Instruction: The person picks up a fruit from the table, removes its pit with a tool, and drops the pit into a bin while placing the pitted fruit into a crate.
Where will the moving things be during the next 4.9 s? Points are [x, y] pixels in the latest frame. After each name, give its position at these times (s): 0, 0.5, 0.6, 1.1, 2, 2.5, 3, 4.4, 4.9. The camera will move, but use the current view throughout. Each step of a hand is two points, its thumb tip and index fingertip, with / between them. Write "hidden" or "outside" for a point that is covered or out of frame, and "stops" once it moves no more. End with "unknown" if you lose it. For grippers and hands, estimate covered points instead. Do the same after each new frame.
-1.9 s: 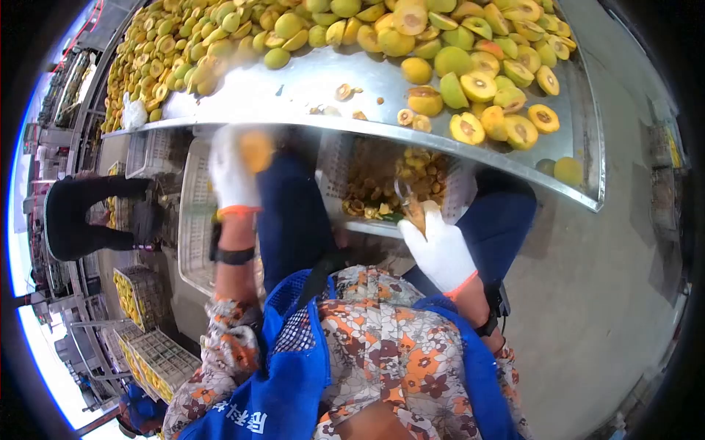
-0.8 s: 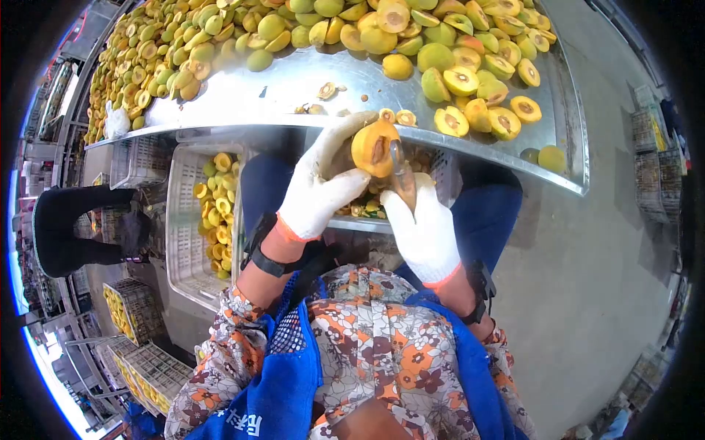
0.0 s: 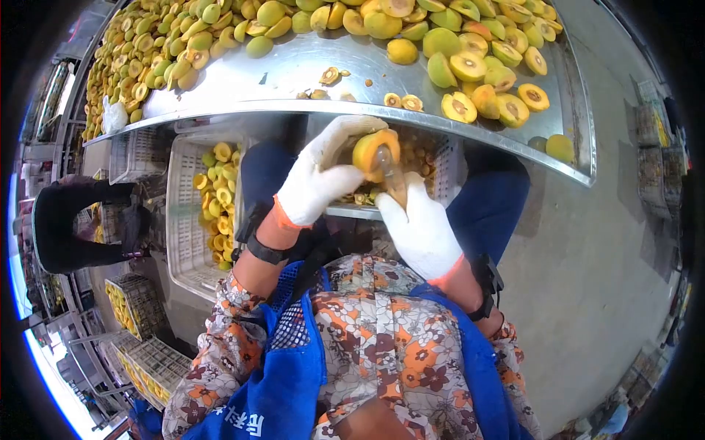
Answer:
wooden-handled pitting tool: [392, 179] [394, 177] [394, 181] [392, 181] [387, 202] [385, 211] [349, 207] hidden [327, 164]
orange-yellow peach half: [376, 154] [385, 150] [391, 153] [387, 149] [392, 172] [391, 178] [285, 132] hidden hidden
yellow peach half: [458, 107] [458, 107] [458, 107] [458, 107] [458, 107] [458, 107] [458, 107] [314, 119] [285, 154]
left hand: [366, 172]/[381, 126] [367, 137]/[385, 131] [371, 141]/[387, 134] [366, 137]/[382, 132] [395, 149]/[395, 169] [389, 158]/[393, 174] [251, 110]/[284, 113] [295, 95]/[325, 91] [276, 126]/[299, 119]
right hand: [382, 201]/[397, 185] [389, 207]/[389, 193] [390, 208]/[390, 197] [387, 213]/[386, 196] [375, 222]/[377, 220] [375, 229]/[377, 233] [354, 232]/[359, 226] [442, 59]/[450, 50] [328, 194]/[334, 174]

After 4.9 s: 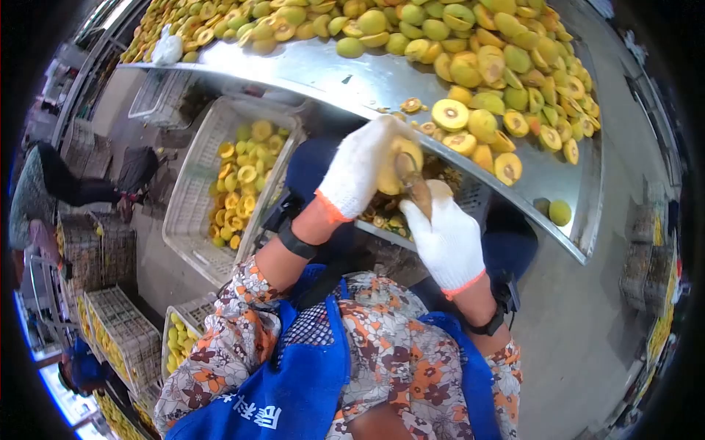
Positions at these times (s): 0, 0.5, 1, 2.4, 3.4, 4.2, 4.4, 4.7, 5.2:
wooden-handled pitting tool: [415, 186] [403, 206] [408, 198] [431, 218] [418, 230] [423, 220] [427, 216] [418, 221] [414, 213]
yellow peach half: [399, 165] [392, 184] [401, 179] [440, 189] [422, 206] [428, 205] [436, 199] [425, 206] [331, 151]
left hand: [395, 136]/[410, 139] [395, 148]/[404, 169] [381, 136]/[410, 159] [436, 172]/[432, 176] [418, 187]/[420, 194] [427, 187]/[435, 190] [431, 180]/[440, 181] [426, 188]/[437, 194] [301, 131]/[326, 132]
right hand: [408, 211]/[417, 196] [397, 230]/[398, 215] [398, 228]/[400, 211] [419, 234]/[424, 227] [409, 241]/[405, 246] [423, 236]/[419, 249] [428, 232]/[422, 245] [417, 237]/[410, 254] [411, 232]/[409, 244]

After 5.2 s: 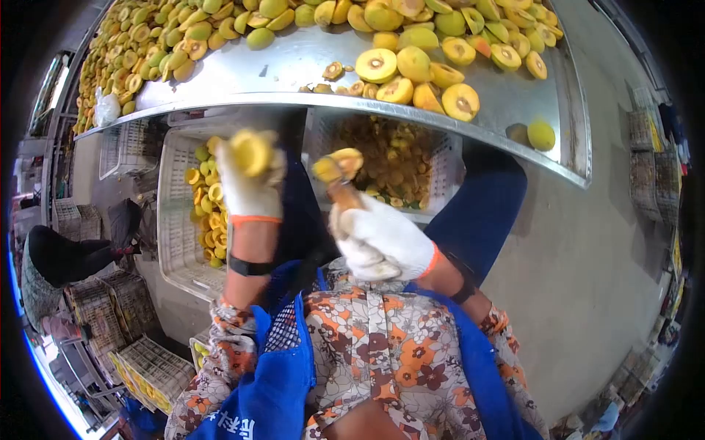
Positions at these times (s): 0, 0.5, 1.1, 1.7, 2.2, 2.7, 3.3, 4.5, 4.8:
wooden-handled pitting tool: [342, 190] [384, 180] [374, 169] [372, 188] [389, 186] [377, 196] [374, 199] [432, 174] [417, 176]
pale yellow peach half: [376, 65] [379, 64] [343, 146] [357, 169] [370, 148] [376, 170] [379, 172] hidden hidden
left hand: [218, 145]/[245, 135] [370, 70]/[358, 36] [334, 134]/[338, 111] [338, 128]/[356, 142] [361, 141]/[380, 132] [363, 150]/[380, 153] [367, 151]/[383, 156] [211, 137]/[200, 131] [371, 72]/[351, 49]
right hand: [343, 213]/[347, 226] [382, 202]/[385, 212] [364, 199]/[378, 180] [371, 215]/[386, 199] [379, 201]/[389, 190] [369, 221]/[369, 226] [372, 220]/[372, 230] [423, 196]/[422, 202] [411, 196]/[411, 203]

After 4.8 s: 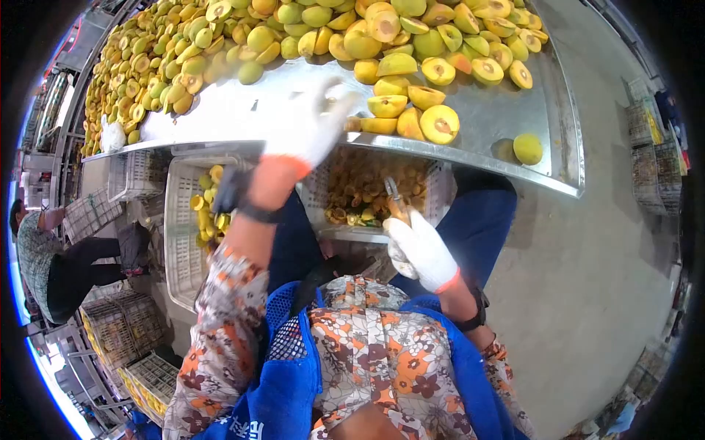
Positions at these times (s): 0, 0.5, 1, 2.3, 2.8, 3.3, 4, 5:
wooden-handled pitting tool: [397, 202] [405, 184] [362, 206] [372, 227] [384, 208] [369, 197] [364, 207] [372, 216]
yellow peach half: [387, 106] [359, 133] [346, 185] hidden hidden hidden hidden hidden
yellow-green peach half: [378, 125] [378, 125] [378, 125] [378, 125] [362, 143] [344, 164] [344, 189] [354, 196]
peach pit with yellow flesh: hidden [360, 134] [346, 186] [366, 209] [383, 193] [405, 192] hidden hidden
left hand: [346, 106]/[328, 83] [365, 150]/[362, 102] [331, 163]/[350, 159] [228, 157]/[221, 149] [373, 95]/[370, 87] [318, 145]/[346, 151] [319, 170]/[350, 168] [332, 165]/[355, 174]
right hand: [391, 223]/[393, 229] [386, 213]/[398, 205] [354, 237]/[366, 217] [367, 248]/[367, 252] [377, 228]/[381, 236] [362, 215]/[360, 216] [359, 240]/[356, 225] [368, 238]/[383, 228]

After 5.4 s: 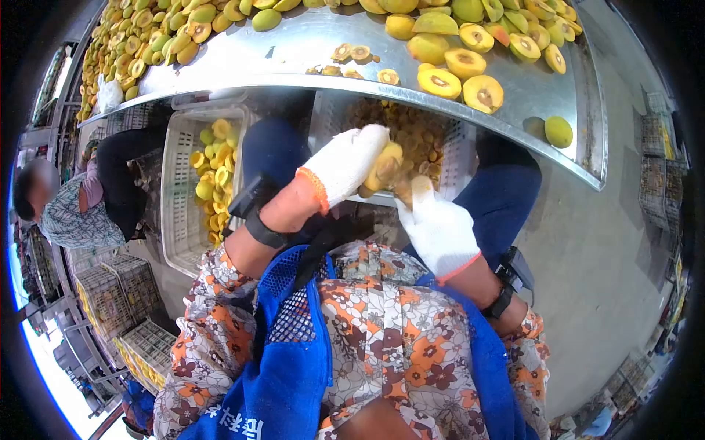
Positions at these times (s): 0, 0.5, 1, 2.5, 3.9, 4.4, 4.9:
wooden-handled pitting tool: [401, 186] [402, 178] [396, 184] [440, 169] [399, 178] [413, 176] [414, 178]
yellow-green peach half: [384, 165] [395, 150] [396, 155] hidden hidden hidden hidden
orange-yellow peach half: [439, 84] [439, 84] [439, 84] [439, 84] [384, 154] [399, 149] [403, 133]
left hand: [390, 152]/[390, 147] [392, 133]/[409, 130] [388, 125]/[400, 145] [280, 76]/[263, 57] [364, 121]/[382, 128] [398, 122]/[403, 119] [408, 136]/[421, 115]
right hand: [400, 206]/[415, 197] [394, 199]/[390, 200] [388, 206]/[386, 213] [433, 190]/[433, 199] [388, 206]/[404, 190] [398, 198]/[416, 186] [401, 191]/[399, 191]

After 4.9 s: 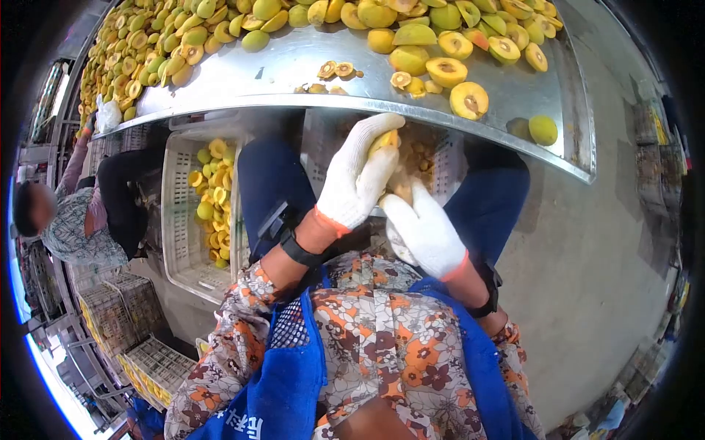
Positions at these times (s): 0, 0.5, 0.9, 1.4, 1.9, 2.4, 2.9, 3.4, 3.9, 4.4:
wooden-handled pitting tool: [399, 187] [400, 190] [394, 189] [384, 185] [386, 185] [379, 195] [388, 201] [398, 193] [395, 180] [393, 181]
orange-yellow peach half: [384, 144] [380, 155] [387, 151] [385, 156] [391, 157] [298, 135] hidden hidden hidden hidden
orange-yellow peach half: [446, 71] [446, 71] [446, 71] [446, 71] [446, 71] [446, 71] [448, 70] [417, 70] [366, 116] [380, 140]
small yellow peach scrap: hidden hidden hidden hidden hidden [372, 175] [380, 182] [390, 171] [392, 155] [389, 152]
left hand: [389, 147]/[400, 126] [384, 162]/[394, 127] [381, 143]/[394, 134] [372, 141]/[384, 133] [382, 143]/[399, 139] [273, 111]/[306, 114] [444, 73]/[444, 45] [421, 97]/[418, 62] [381, 105]/[374, 82] [359, 121]/[381, 125]
right hand: [387, 200]/[386, 200] [385, 202]/[380, 201] [379, 207]/[385, 192] [376, 205]/[375, 207] [380, 207]/[377, 208] [376, 222]/[375, 226] [383, 218]/[396, 209] [394, 211]/[393, 199] [382, 209]/[395, 191] [387, 212]/[383, 189]

